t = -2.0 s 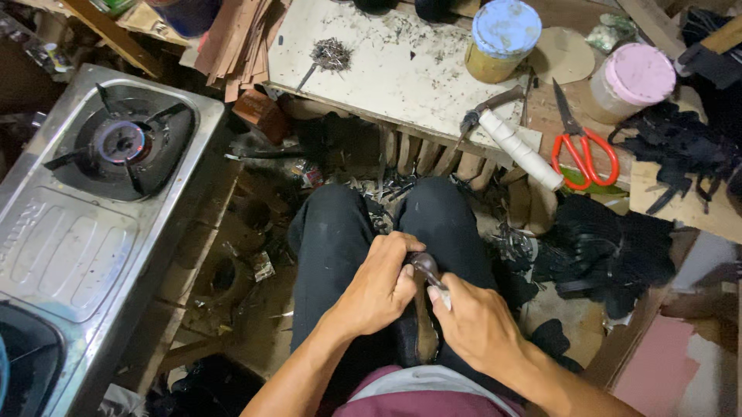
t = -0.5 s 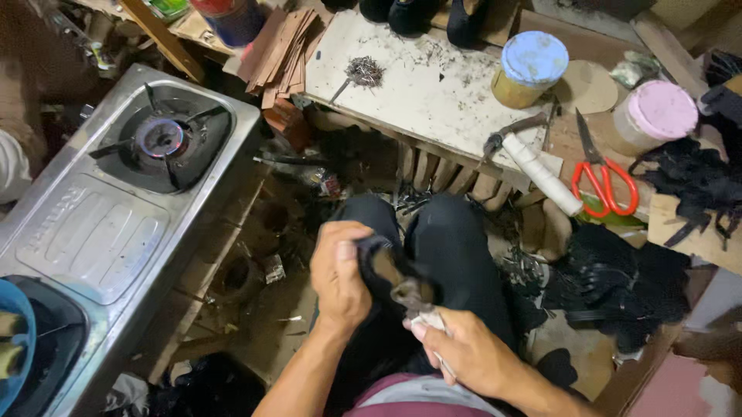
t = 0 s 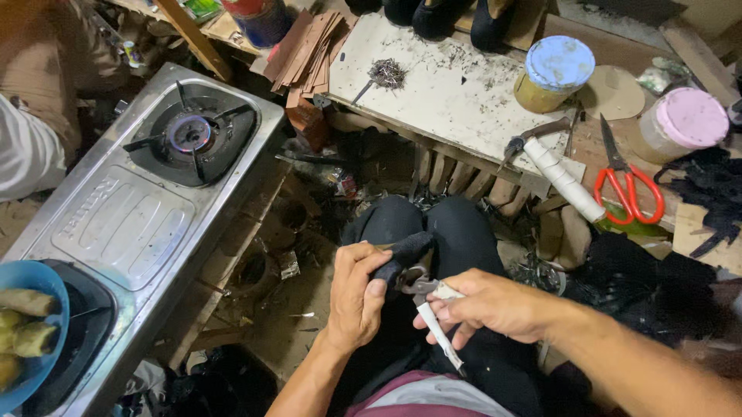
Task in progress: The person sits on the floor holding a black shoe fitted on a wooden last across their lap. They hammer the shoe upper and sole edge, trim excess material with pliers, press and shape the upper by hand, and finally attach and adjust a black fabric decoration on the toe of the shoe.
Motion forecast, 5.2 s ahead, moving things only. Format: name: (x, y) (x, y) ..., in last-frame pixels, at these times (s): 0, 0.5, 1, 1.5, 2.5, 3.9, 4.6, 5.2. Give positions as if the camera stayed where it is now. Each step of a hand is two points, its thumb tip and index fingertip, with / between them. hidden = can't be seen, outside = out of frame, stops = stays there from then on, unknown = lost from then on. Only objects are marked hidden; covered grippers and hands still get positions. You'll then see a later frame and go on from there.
black shoe on wooden last: (397, 259) (404, 257) (408, 261) (425, 248) (429, 241) (419, 241) (427, 234) (428, 238)
pliers with white-wrapped handles: (434, 310) (428, 293) (409, 308) (460, 364) (462, 353) stops
hammer with white-wrapped handle: (554, 171) (554, 171) (554, 171) (554, 171) (542, 165) (463, 300) (475, 293) (481, 269)
left hand: (381, 280)/(385, 255) (388, 279)/(385, 250) (383, 288)/(389, 262) (368, 253)/(376, 230) (395, 273)/(389, 241) (385, 271)/(366, 222) (388, 260)/(368, 212) (392, 264)/(374, 219)
right hand: (443, 313)/(424, 316) (436, 315)/(422, 272) (416, 326)/(403, 282) (473, 381)/(459, 349) (543, 184)/(560, 154) (418, 293)/(422, 250) (433, 284)/(435, 250) (463, 281)/(463, 258)

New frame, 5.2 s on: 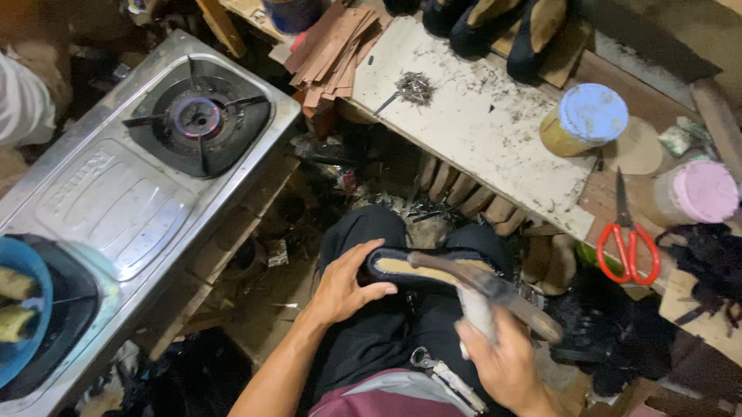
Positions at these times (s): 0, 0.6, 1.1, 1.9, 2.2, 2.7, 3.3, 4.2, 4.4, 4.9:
black shoe on wooden last: (431, 271) (431, 282) (433, 280) (435, 316) (441, 357) (461, 349) (489, 353) stops
hammer with white-wrapped handle: (478, 310) (495, 320) (511, 313) (565, 243) (551, 223) (559, 244) stops
black fabric bow decoration: hidden hidden hidden hidden hidden hidden hidden (633, 299) (621, 333) (569, 278)
left hand: (392, 293)/(379, 242) (390, 302)/(377, 254) (389, 303)/(374, 255) (395, 339)/(391, 298) (408, 398)/(429, 342) (447, 408)/(443, 338) (488, 387)/(480, 320) (555, 345)/(582, 305) (603, 326)/(648, 301) (573, 283)/(581, 275)
right hand: (462, 324)/(463, 299) (479, 334)/(498, 329) (497, 334)/(505, 313) (559, 260)/(580, 235) (547, 243)/(564, 214) (582, 298)/(600, 281) outside (622, 320)/(629, 305) (613, 334)/(628, 312) (698, 275)/(713, 251)

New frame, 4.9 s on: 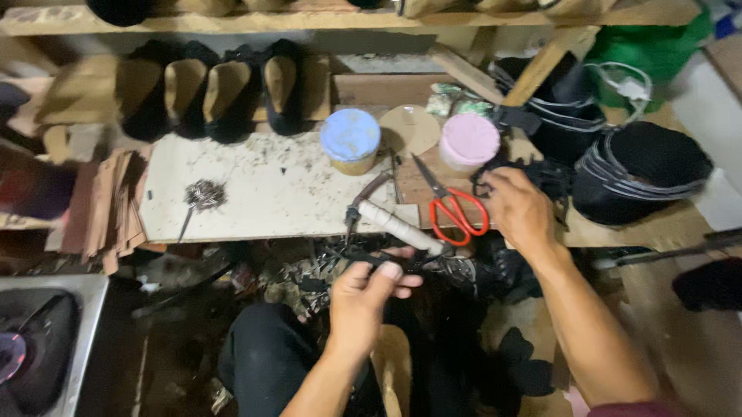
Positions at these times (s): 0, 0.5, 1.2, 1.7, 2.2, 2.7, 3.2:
black fabric bow decoration: (392, 262) (373, 297) (373, 315) (384, 346) (378, 348) (383, 362) (381, 366)
left hand: (394, 266)/(401, 252) (335, 292)/(358, 283) (344, 316)/(350, 328) (367, 355)/(373, 341) (355, 340)/(364, 341) (359, 367)/(370, 354) (364, 355)/(372, 357)
right hand: (488, 190)/(483, 167) (405, 303)/(401, 294) (414, 305)/(409, 309) (411, 340)/(409, 320) (401, 345)/(405, 338) (403, 347)/(405, 341) (402, 353)/(405, 346)

